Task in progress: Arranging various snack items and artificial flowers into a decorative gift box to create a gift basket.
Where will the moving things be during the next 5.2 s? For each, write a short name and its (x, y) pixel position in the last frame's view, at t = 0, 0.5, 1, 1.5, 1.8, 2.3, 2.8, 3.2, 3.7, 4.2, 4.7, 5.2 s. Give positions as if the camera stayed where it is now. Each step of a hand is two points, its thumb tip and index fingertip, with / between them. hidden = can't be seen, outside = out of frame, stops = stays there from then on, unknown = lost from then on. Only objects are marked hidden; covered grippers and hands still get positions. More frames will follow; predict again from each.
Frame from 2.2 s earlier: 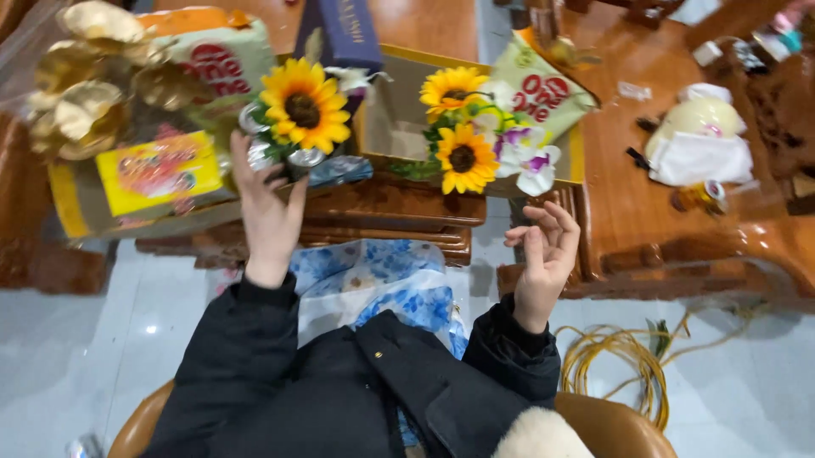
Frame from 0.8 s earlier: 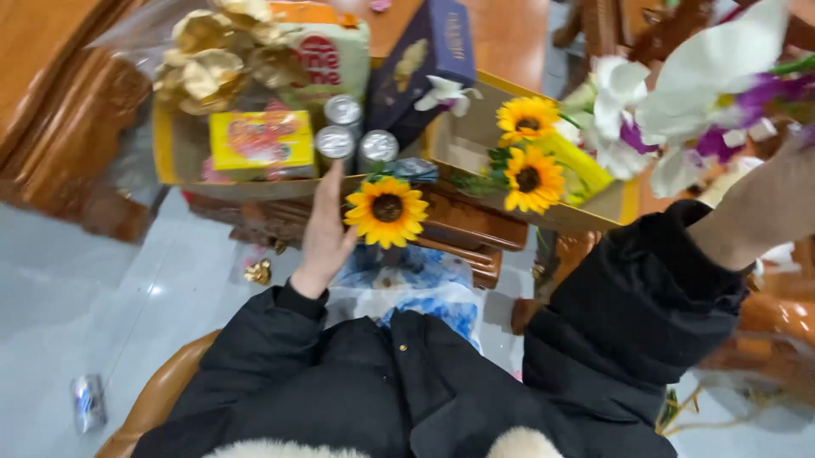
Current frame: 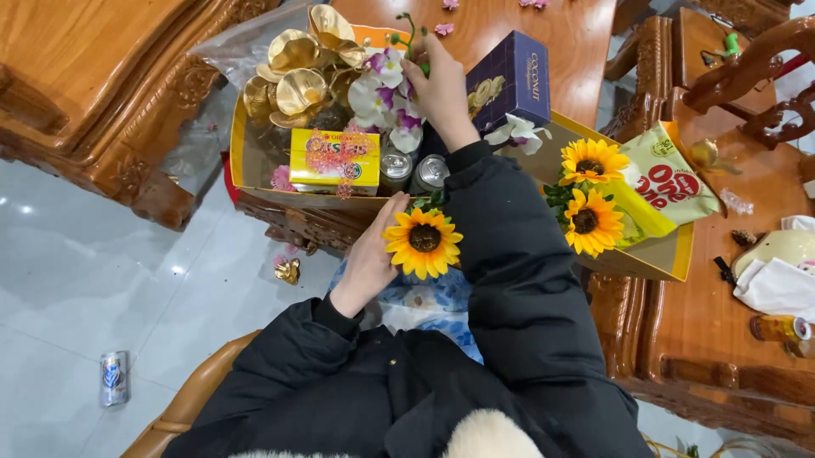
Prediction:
artificial sunflower: (423, 239) (450, 231) (461, 168) (471, 114) (476, 86) (483, 96) stops
white and purple orchid spray: (387, 94) (404, 91) stops
One One rice cracker bag: (662, 181) (662, 181) (662, 181) (662, 181) (662, 181) (662, 181) (660, 175) (700, 172) (658, 269) (82, 185) (220, 90) (237, 107)
left hand: (415, 248)/(407, 198) (452, 227)/(449, 177) unknown
right hand: (402, 63)/(411, 54) (743, 248)/(784, 244) (718, 317)/(721, 310) (719, 323)/(721, 316) (712, 326)/(715, 316) (685, 278)/(699, 269) (681, 186)/(734, 174) (740, 177)/(797, 160) (739, 298)/(802, 256) (632, 296)/(656, 279) (627, 294)/(638, 278) (595, 290)/(605, 273)

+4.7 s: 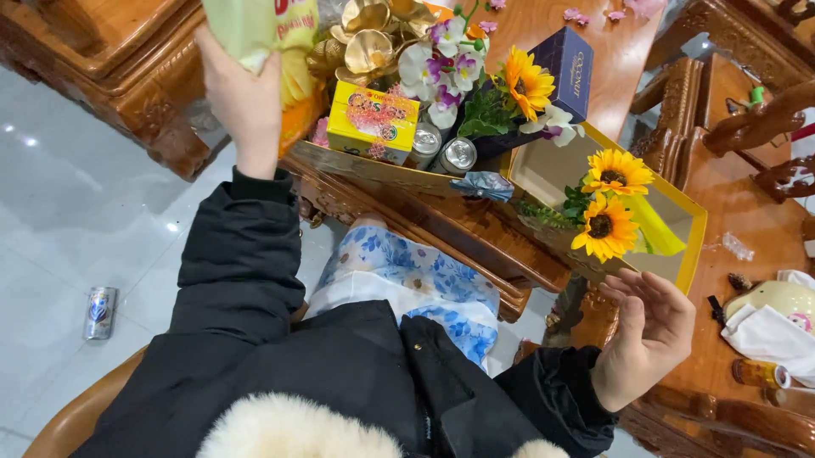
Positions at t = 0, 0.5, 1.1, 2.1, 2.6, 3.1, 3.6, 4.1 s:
One One rice cracker bag: (270, 38) (284, 57) (286, 55) (295, 56) (212, 52) (200, 34) (197, 25) (278, 2)
clear plastic snack bag: (310, 8) (310, 8) (310, 8) (310, 8) (310, 8) (311, 23) (332, 36) (350, 18)
left hand: (276, 50)/(214, 26) (310, 78)/(235, 48) (300, 130)/(230, 96) (322, 120)/(262, 72) (229, 90)/(150, 48) (249, 114)/(186, 86) (252, 117)/(192, 89) (296, 90)/(253, 54)
right hand: (636, 291)/(647, 278) (606, 283)/(616, 269) (651, 316)/(681, 320) (645, 235)/(672, 232) unknown

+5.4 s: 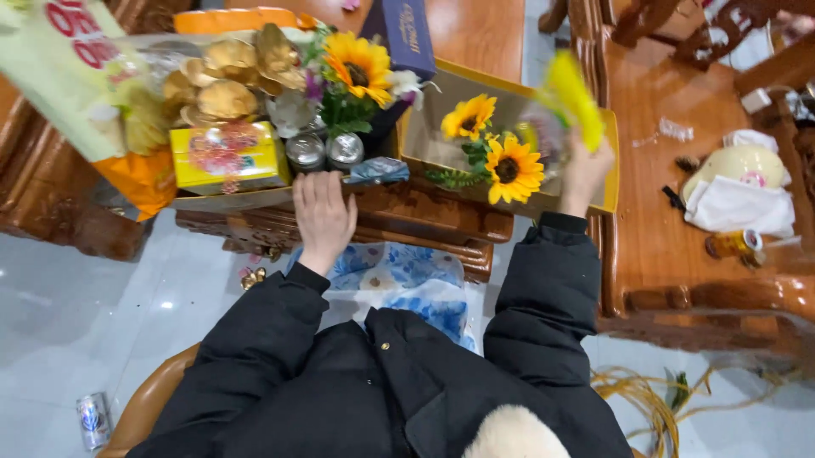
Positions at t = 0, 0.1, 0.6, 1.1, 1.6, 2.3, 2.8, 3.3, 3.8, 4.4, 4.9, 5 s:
yellow and clear Thai Son snack bag: (564, 108) (587, 102) (580, 197) (380, 256) (73, 97) (108, 99) stops
white artificial rose: hidden hidden (517, 156) (517, 156) (517, 156) (517, 156) (517, 156) (511, 167) (533, 132) (440, 245) (416, 252) (413, 251)
left hand: (350, 195)/(336, 171) (349, 197)/(337, 171) (407, 284)/(390, 205) (370, 321)/(377, 263) (111, 144)/(6, 141) (182, 173)/(109, 161) (351, 209)/(338, 179) (345, 193)/(334, 173) (343, 194)/(334, 173) (393, 241)/(401, 209) (381, 245)/(390, 230) (380, 244)/(387, 237)
right hand: (573, 121)/(580, 122) (602, 100)/(614, 102) (677, 228)/(686, 197) (453, 268)/(452, 244) (463, 241)/(454, 231) (512, 220)/(504, 215) (535, 133)/(541, 119) (501, 187)/(515, 164) (524, 139)/(558, 113) (450, 245)/(443, 203) (418, 223)/(403, 212) (418, 224)/(403, 216)

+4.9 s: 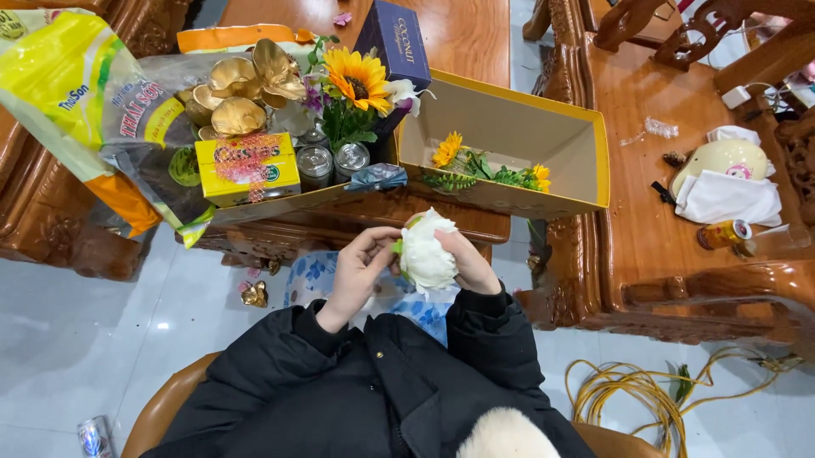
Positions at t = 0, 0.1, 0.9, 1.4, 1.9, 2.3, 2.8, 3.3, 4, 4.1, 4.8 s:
white artificial rose: (428, 252) (424, 252) (396, 218) (389, 139) (379, 136) stops
artificial sunflower: (447, 150) (447, 150) (447, 150) (447, 150) (447, 150) (447, 150) (452, 149) (564, 98) (335, 155) (323, 169) (325, 181)
left hand: (391, 248)/(399, 233) (389, 247)/(395, 241) (378, 241)/(382, 249) (365, 204)/(358, 184) (375, 183)/(363, 140) (387, 188)/(378, 134) (382, 196)/(371, 133) (367, 193)/(352, 161) (335, 213)/(328, 199) (338, 215)/(327, 204) (338, 215)/(322, 198)
right hand: (425, 225)/(409, 215) (425, 226)/(410, 220) (388, 246)/(415, 202) (375, 159)/(394, 130) (377, 155)/(393, 144) (432, 123)/(445, 109) (448, 149)/(458, 146) (558, 94)/(561, 114) (329, 146)/(344, 154) (312, 162)/(330, 167) (518, 180)/(539, 174)

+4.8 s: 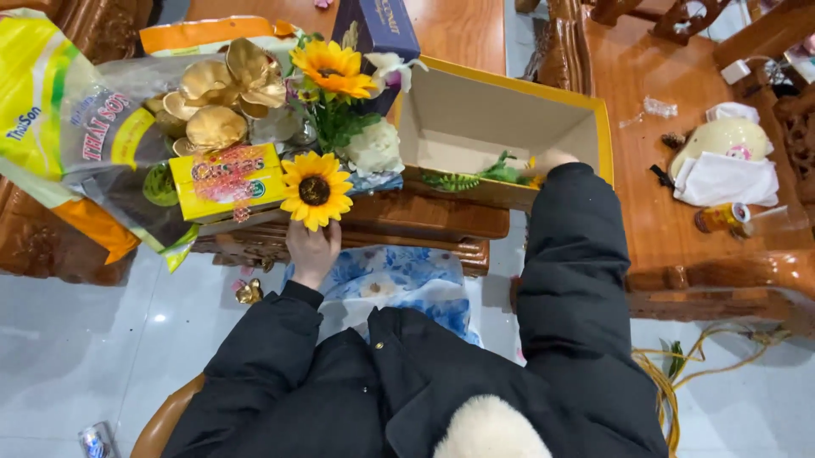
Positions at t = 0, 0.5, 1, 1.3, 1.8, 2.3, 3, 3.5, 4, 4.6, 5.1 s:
artificial sunflower: (532, 170) (613, 81) (344, 52) (279, 86) (315, 130) stops
yellow-rimmed cardboard gift box: (503, 134) (503, 134) (503, 134) (503, 134) (503, 134) (511, 157) (510, 141) stops
left hand: (330, 219)/(313, 203) (330, 215)/(321, 203) (331, 218)/(322, 210) (332, 219)/(322, 209) (332, 220)/(325, 202) (327, 213)/(316, 199) (327, 208)/(315, 212) (324, 214)/(316, 217) (311, 211)/(306, 202) (325, 225)/(321, 220) (325, 233)/(315, 210)
right hand: (515, 173)/(537, 165) (606, 95)/(611, 96) (321, 83)/(342, 100) (267, 96)/(279, 114) (510, 149)/(522, 120) (516, 222)/(531, 224) (417, 207)/(450, 181) (405, 183)/(415, 161) (406, 201)/(407, 193) (409, 207)/(410, 200) (476, 176)/(510, 159)

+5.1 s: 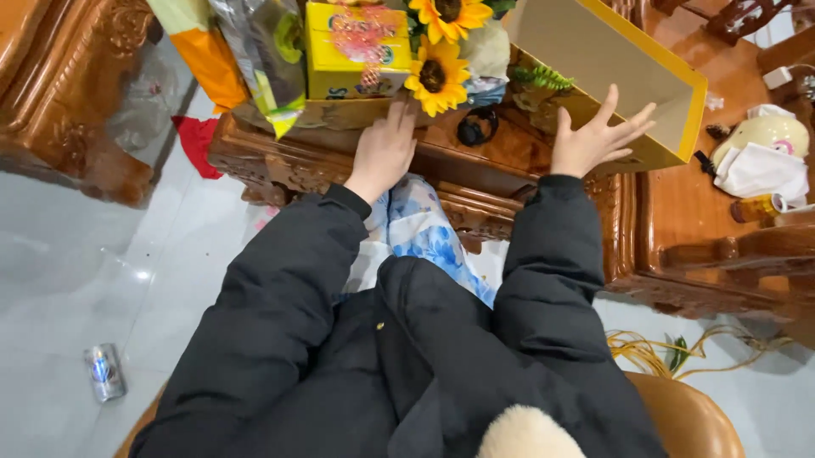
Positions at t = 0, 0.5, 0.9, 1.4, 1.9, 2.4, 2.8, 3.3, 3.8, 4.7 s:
artificial sunflower: outside outside outside outside outside (728, 33) (544, 10) (537, 16) outside (536, 103)
yellow-rimmed cardboard gift box: (601, 83) (603, 64) (613, 59) stops
purple coconut cookie box: hidden hidden outside outside outside (728, 31) (719, 38) (771, 32) stops
left hand: (412, 143)/(411, 113) (425, 137)/(412, 107) (423, 137)/(409, 121) (425, 139)/(407, 118) (426, 137)/(408, 126) (427, 132)/(409, 111) (426, 132)/(408, 112) (427, 133)/(409, 111) (428, 136)/(409, 111) (415, 131)/(404, 132)
right hand: (561, 111)/(608, 91) (571, 89)/(611, 64) outside outside unknown

